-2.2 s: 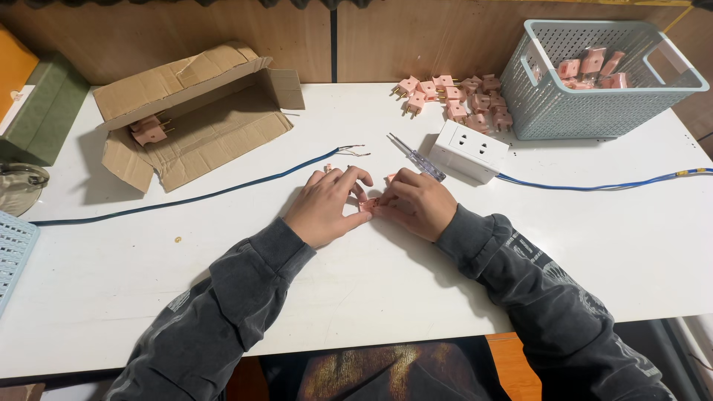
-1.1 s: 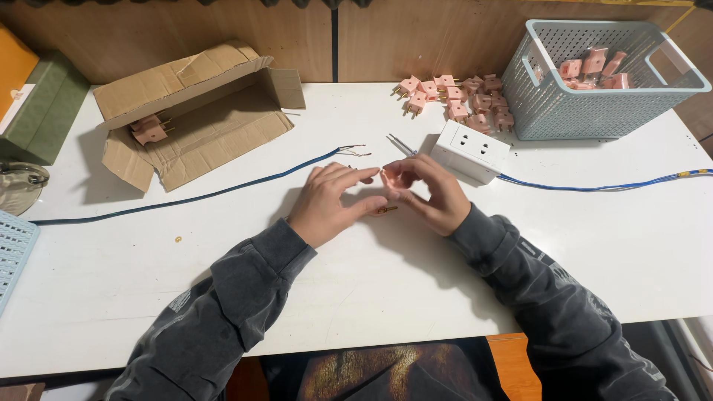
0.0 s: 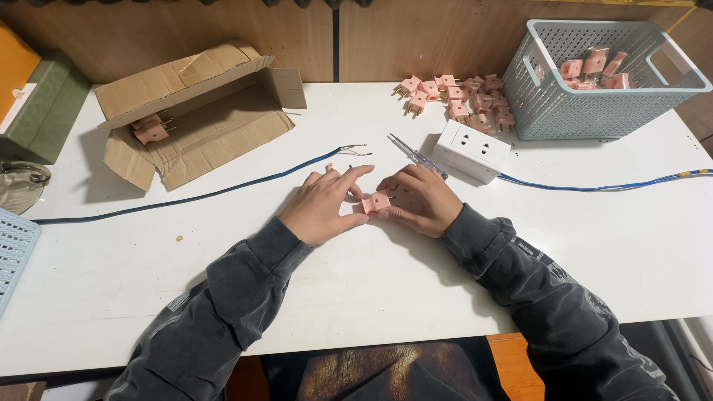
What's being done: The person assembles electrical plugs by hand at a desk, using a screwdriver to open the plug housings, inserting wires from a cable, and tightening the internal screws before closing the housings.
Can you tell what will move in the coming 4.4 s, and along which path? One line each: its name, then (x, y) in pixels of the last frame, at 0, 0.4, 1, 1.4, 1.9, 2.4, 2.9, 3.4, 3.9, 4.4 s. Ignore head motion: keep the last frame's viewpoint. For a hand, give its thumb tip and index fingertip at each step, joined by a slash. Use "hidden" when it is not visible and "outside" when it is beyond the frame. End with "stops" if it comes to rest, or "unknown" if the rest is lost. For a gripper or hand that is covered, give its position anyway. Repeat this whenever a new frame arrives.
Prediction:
pink plug body with brass prongs: (375, 206) (376, 206) (381, 193) (388, 175) (387, 177) (380, 190) (376, 197) (374, 207) (376, 206) (369, 204)
pink plug cover: (377, 202) (375, 204) (381, 190) (388, 172) (386, 174) (377, 190) (374, 196) (373, 207) (377, 204) (370, 201)
left hand: (361, 220)/(368, 168) (364, 219)/(371, 182) (367, 187)/(369, 174) (344, 163)/(346, 161) (359, 170)/(357, 169) (357, 169)/(350, 170) (378, 179)/(373, 182) (375, 201)/(372, 201) (373, 211)/(375, 201) (367, 214)/(369, 179)
right hand: (378, 215)/(382, 188) (377, 220)/(382, 192) (386, 196)/(387, 182) (396, 178)/(397, 168) (394, 179)/(394, 169) (391, 193)/(388, 183) (386, 198)/(384, 188) (384, 206)/(384, 200) (380, 214)/(383, 201) (379, 211)/(379, 199)

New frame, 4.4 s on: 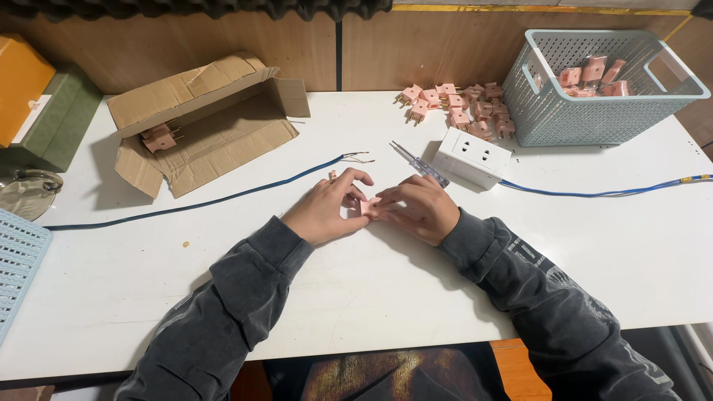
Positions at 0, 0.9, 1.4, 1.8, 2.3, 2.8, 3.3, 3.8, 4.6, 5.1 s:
pink plug cover: (371, 206) (391, 184) stops
clear-handled tester screwdriver: (419, 164) (419, 164) (425, 164) (429, 161) (436, 170) (414, 186) (403, 186) (391, 189) (397, 185) (401, 184)
small pink plug insert: (332, 175) (332, 175) (378, 193) hidden hidden hidden hidden hidden hidden hidden
left hand: (368, 220)/(371, 185) (336, 185)/(333, 164) (380, 214)/(376, 190) (381, 220)/(376, 197) (384, 219)/(376, 195) (395, 222)/(389, 196) (388, 220)/(382, 196) stops
right hand: (380, 216)/(381, 204) (394, 191)/(400, 178) (431, 180)/(439, 166) (430, 171)/(435, 160) (434, 163)/(427, 148) (424, 174)/(413, 165) (397, 185)/(396, 157) (393, 178)/(378, 163) (400, 180)/(394, 153) (407, 179)/(405, 154)

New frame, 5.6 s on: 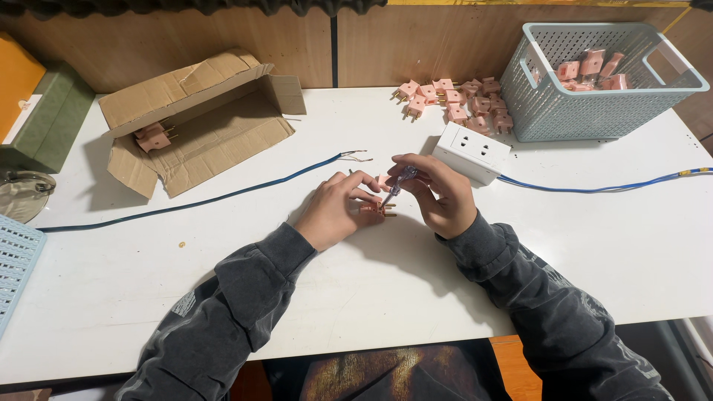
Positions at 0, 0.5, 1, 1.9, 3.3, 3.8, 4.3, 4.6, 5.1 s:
pink plug cover: (384, 182) (384, 182) (384, 182) (384, 182) (382, 185) (372, 208) (372, 209) (373, 208) (375, 196)
clear-handled tester screwdriver: (397, 186) (397, 186) (395, 188) (390, 191) (417, 171) stops
left hand: (386, 218)/(378, 196) (386, 217)/(377, 194) (384, 218)/(376, 194) (388, 218)/(377, 195) (366, 223)/(362, 177) (360, 224)/(359, 174) (364, 224)/(363, 177) (367, 224)/(369, 184) (365, 208)/(364, 183)
right hand: (404, 181)/(397, 159) (394, 177)/(400, 152) (404, 177)/(387, 165) (391, 177)/(385, 169) (388, 188)/(388, 178) (377, 215)/(374, 202) (380, 216)/(375, 206) (381, 217)/(375, 208) (384, 210)/(380, 193)

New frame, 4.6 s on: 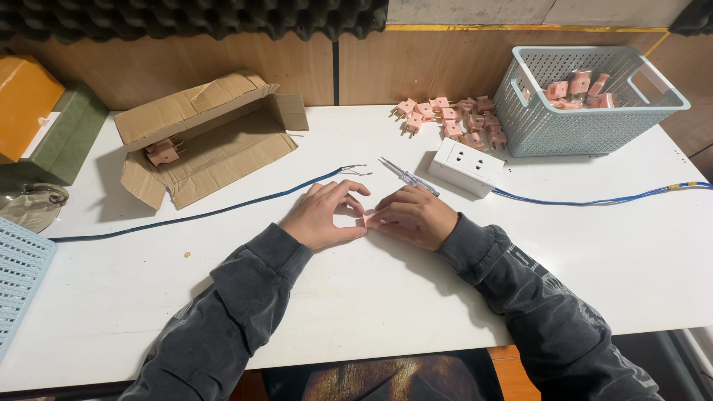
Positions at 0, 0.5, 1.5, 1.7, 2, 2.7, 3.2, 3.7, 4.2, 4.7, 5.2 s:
pink plug body with brass prongs: (373, 223) (375, 211) (308, 145) (319, 150) (343, 165) (349, 173) (338, 163) (341, 165) stops
pink plug cover: (372, 219) (374, 208) (307, 144) (319, 150) (343, 165) (349, 173) (338, 163) (340, 165) stops
clear-handled tester screwdriver: (409, 178) (409, 178) (409, 178) (409, 178) (409, 178) (395, 175) (387, 173) (377, 187) (381, 188) stops
left hand: (366, 235)/(368, 196) (364, 220)/(364, 196) (310, 154)/(303, 139) (318, 161)/(313, 149) (343, 177)/(341, 167) (349, 185)/(345, 173) (338, 177)/(334, 168) (342, 176)/(338, 166) (344, 178)/(337, 169) stops
right hand: (380, 228)/(374, 219) (383, 221)/(379, 205) (353, 185)/(356, 182) (356, 183)/(358, 180) (354, 173)/(358, 171) (361, 174)/(373, 154) (407, 182)/(407, 171) (392, 193)/(390, 186) (388, 194)/(385, 187) stops

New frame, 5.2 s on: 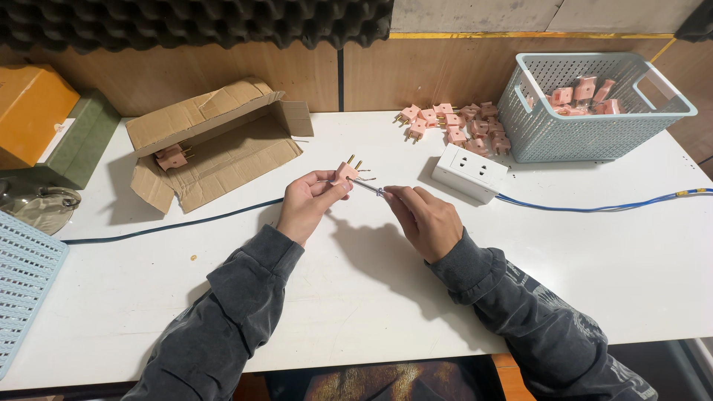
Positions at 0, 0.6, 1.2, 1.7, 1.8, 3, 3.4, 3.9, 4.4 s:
pink plug body with brass prongs: (346, 173) (348, 173) (353, 174) (351, 170) (350, 170) (360, 183) (372, 200) (360, 177) (356, 173)
pink plug cover: (346, 173) (348, 173) (353, 174) (351, 170) (350, 170) (362, 184) (373, 201) (361, 178) (356, 173)
clear-handled tester screwdriver: (382, 193) (384, 197) (386, 198) (384, 195) (384, 195) (397, 198) (399, 206) (401, 202) (390, 200)
left hand: (349, 186)/(343, 176) (351, 187)/(344, 176) (354, 183)/(348, 175) (353, 182)/(347, 174) (354, 184)/(344, 176) (359, 193)/(350, 197) (368, 206)/(363, 212) (355, 191)/(344, 187) (358, 180)/(354, 173)
right hand: (392, 198)/(387, 192) (388, 203)/(389, 196) (387, 205)/(384, 192) (389, 202)/(386, 190) (391, 202)/(387, 192) (392, 205)/(397, 190) (398, 207)/(394, 210) (394, 206)/(402, 198) (393, 201)/(388, 191)

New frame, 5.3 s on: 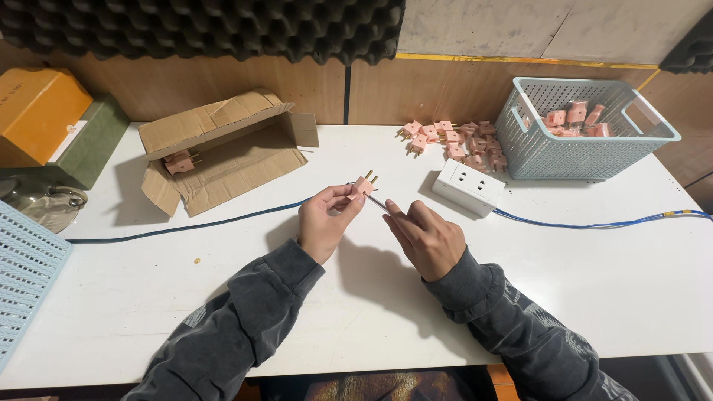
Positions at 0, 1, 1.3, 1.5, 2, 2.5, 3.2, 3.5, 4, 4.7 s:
pink plug body with brass prongs: (363, 187) (362, 185) (370, 190) (380, 199) (381, 204) (383, 206) (392, 213) (384, 210) (382, 207) (379, 205)
pink plug cover: (363, 187) (363, 186) (371, 192) (380, 200) (382, 205) (385, 207) (394, 213) (384, 210) (382, 207) (379, 205)
clear-handled tester screwdriver: (389, 209) (394, 206) (398, 211) (400, 210) (406, 213) (408, 216) (411, 219) (405, 219) (405, 223) (414, 206)
left hand: (366, 198)/(357, 189) (361, 197)/(350, 196) (371, 202)/(360, 203) (378, 206)/(369, 210) (378, 208)/(372, 213) (382, 211)/(374, 215) (386, 218)/(378, 220) (381, 214)/(375, 217) (376, 211)/(373, 212) (369, 209)/(369, 211)
right hand: (391, 217)/(387, 210) (392, 209)/(397, 207) (393, 217)/(399, 211) (403, 206)/(392, 207) (394, 218)/(405, 202) (394, 221)/(405, 208) (403, 213)/(399, 218) (398, 218)/(399, 224) (411, 209)/(399, 233) (413, 205)/(408, 189)

